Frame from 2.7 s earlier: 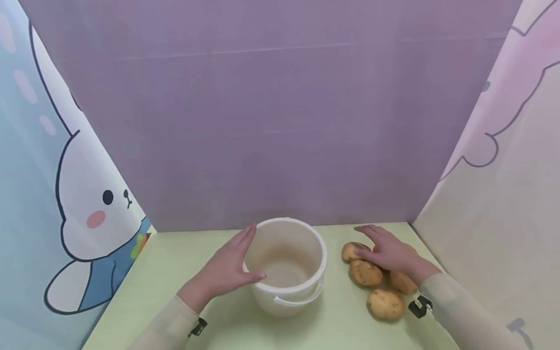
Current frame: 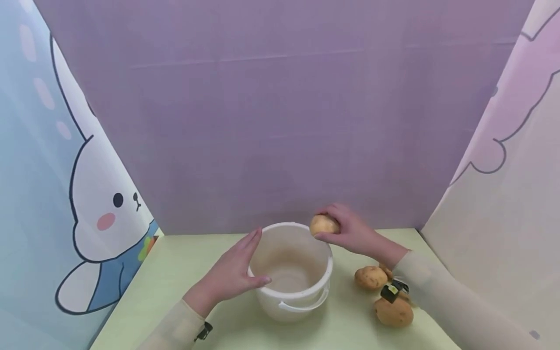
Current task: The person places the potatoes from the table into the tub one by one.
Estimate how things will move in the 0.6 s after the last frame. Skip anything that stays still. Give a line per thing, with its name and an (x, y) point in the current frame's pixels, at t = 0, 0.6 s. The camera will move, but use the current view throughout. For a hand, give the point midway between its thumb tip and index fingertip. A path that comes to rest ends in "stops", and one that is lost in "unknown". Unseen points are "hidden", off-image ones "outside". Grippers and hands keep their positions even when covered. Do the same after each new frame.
small oval potato: (325, 226) (290, 239)
right hand: (313, 228) (281, 243)

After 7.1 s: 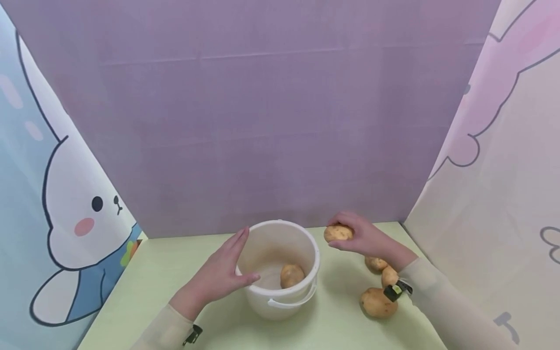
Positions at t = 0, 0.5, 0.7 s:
oval potato with dark spots: (339, 233) (322, 227) (313, 227)
right hand: (326, 238) (310, 232) (302, 233)

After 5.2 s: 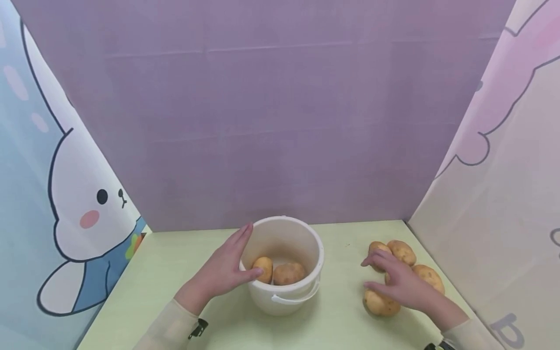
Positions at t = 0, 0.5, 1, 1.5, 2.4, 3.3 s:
large pale potato: (382, 301) (382, 301) (382, 301) (380, 300) (370, 291) (351, 269)
right hand: (362, 277) (369, 291) (371, 300) (370, 304) (361, 292) (339, 270)

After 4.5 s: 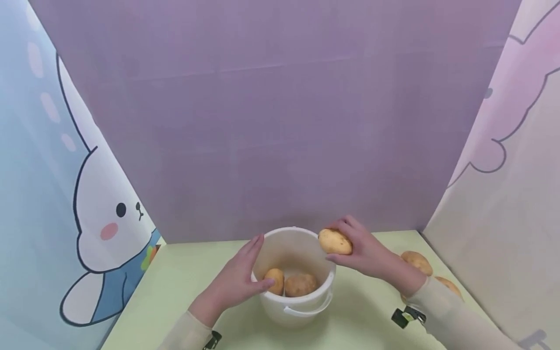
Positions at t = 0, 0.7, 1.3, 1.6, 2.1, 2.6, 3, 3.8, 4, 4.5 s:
large pale potato: hidden (309, 236) (300, 235) (297, 236) (295, 239) (296, 267) stops

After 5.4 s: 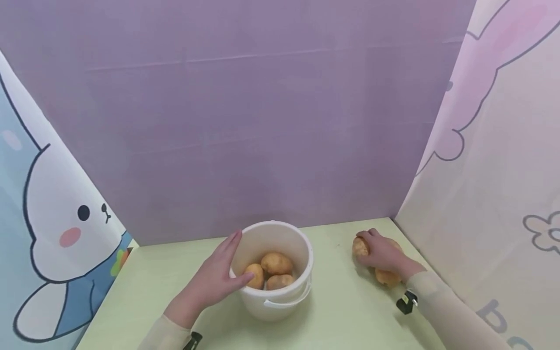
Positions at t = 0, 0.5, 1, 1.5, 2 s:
mottled brown potato: (361, 250) (343, 229) (315, 226) (300, 232) (290, 238)
right hand: (356, 247) (336, 229) (308, 228) (293, 236) (282, 242)

